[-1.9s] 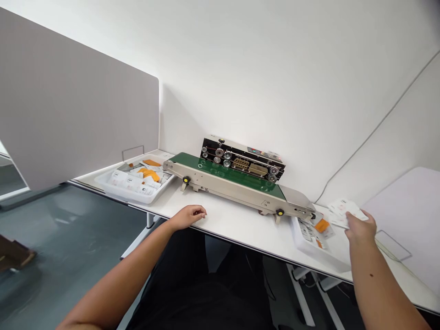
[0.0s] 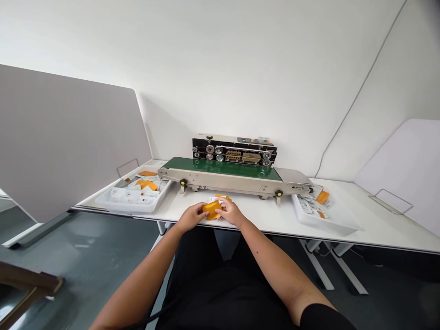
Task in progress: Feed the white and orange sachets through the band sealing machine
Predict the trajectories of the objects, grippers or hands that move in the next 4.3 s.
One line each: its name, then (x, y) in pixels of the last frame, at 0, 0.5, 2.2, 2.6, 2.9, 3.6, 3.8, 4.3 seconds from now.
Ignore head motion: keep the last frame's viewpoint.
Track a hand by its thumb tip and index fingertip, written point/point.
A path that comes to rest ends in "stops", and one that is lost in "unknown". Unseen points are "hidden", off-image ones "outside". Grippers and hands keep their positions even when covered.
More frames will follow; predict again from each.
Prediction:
orange sachet: (211, 208) (211, 209) (254, 163) (272, 161) (267, 163) (233, 162) stops
left hand: (209, 212)/(210, 207) (208, 211)/(209, 207) (204, 212)/(205, 204) (204, 212)/(205, 204) (203, 211)/(204, 204) (203, 210)/(205, 205) (203, 210)/(205, 206) (211, 226)/(215, 209)
right hand: (216, 210)/(214, 201) (218, 210)/(218, 205) (262, 164)/(263, 161) (276, 164)/(278, 161) (271, 163)/(275, 161) (228, 192)/(223, 188) (215, 214)/(215, 201) (221, 207)/(221, 200)

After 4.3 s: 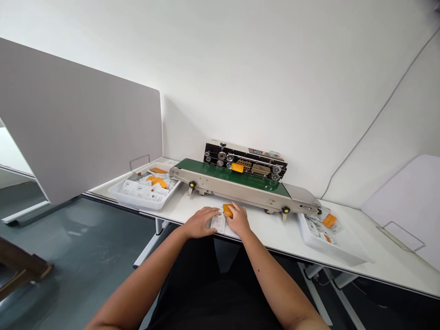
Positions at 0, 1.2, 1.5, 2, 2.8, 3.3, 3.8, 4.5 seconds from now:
stack of white and orange sachets: (224, 215) (233, 211) stops
white sachet: hidden (214, 206) (215, 211) (213, 217) (265, 171) (279, 181) (266, 177) (244, 169)
left hand: (217, 231)/(221, 215) (214, 217)/(217, 212) (208, 209)/(206, 197) (209, 213)/(208, 210) (209, 212)/(208, 208) (209, 213)/(209, 209) (209, 214)/(209, 210) (210, 215)/(210, 212)
right hand: (226, 214)/(227, 206) (218, 209)/(217, 207) (221, 209)/(221, 204) (219, 213)/(220, 211) (267, 179)/(267, 175) (279, 180)/(280, 178) unknown

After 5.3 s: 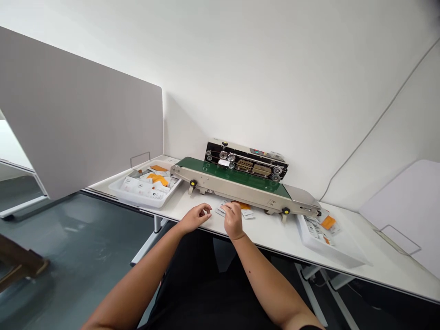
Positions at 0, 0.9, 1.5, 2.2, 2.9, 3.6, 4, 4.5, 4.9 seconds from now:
white sachet: (224, 209) (213, 223) (219, 221) (233, 199) (251, 171) stops
white sachet: hidden hidden hidden (223, 208) (223, 208) (225, 209) (232, 205) (211, 213) (212, 206)
right hand: (227, 209)/(220, 207) (214, 217)/(211, 216) (221, 213)/(220, 212) unknown

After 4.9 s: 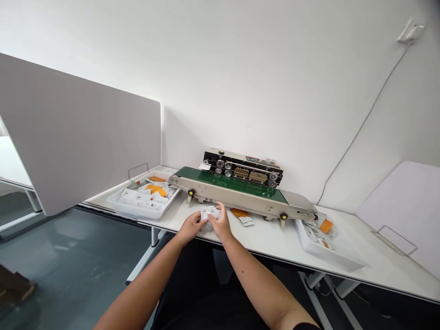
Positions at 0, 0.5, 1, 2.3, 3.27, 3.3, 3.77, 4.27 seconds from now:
white sachet: (211, 214) (212, 220) hidden (223, 199) (275, 184) (274, 184) (274, 183) (261, 180)
white sachet: hidden (200, 216) (201, 210) (211, 219) stops
left hand: (210, 220)/(210, 216) (204, 214)/(203, 214) (201, 210)/(197, 205) (211, 226)/(211, 219) stops

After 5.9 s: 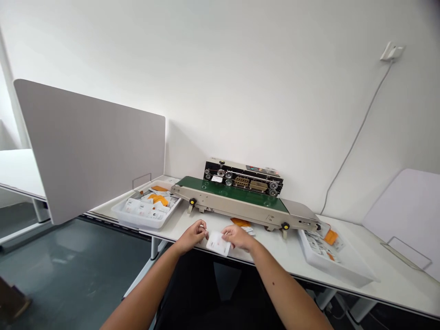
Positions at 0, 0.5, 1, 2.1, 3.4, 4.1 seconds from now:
white sachet: (219, 243) (246, 213) (266, 191) (236, 184) (236, 184) hidden
orange sachet: hidden hidden hidden (227, 224) (213, 245) (212, 243)

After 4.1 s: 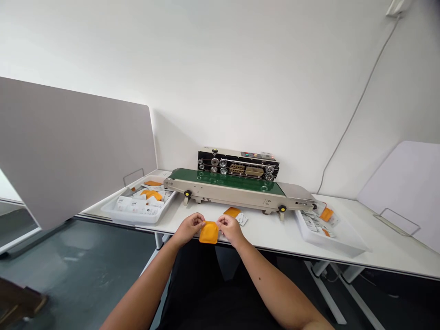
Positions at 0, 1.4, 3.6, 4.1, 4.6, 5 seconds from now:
orange sachet: (209, 233) (213, 236) (271, 177) (257, 176) (244, 180) (231, 178)
right hand: (217, 222)/(218, 224) (214, 224)/(212, 226) (269, 176)/(272, 175) (263, 176)/(269, 174) (258, 185)/(257, 179) (229, 181)/(234, 180)

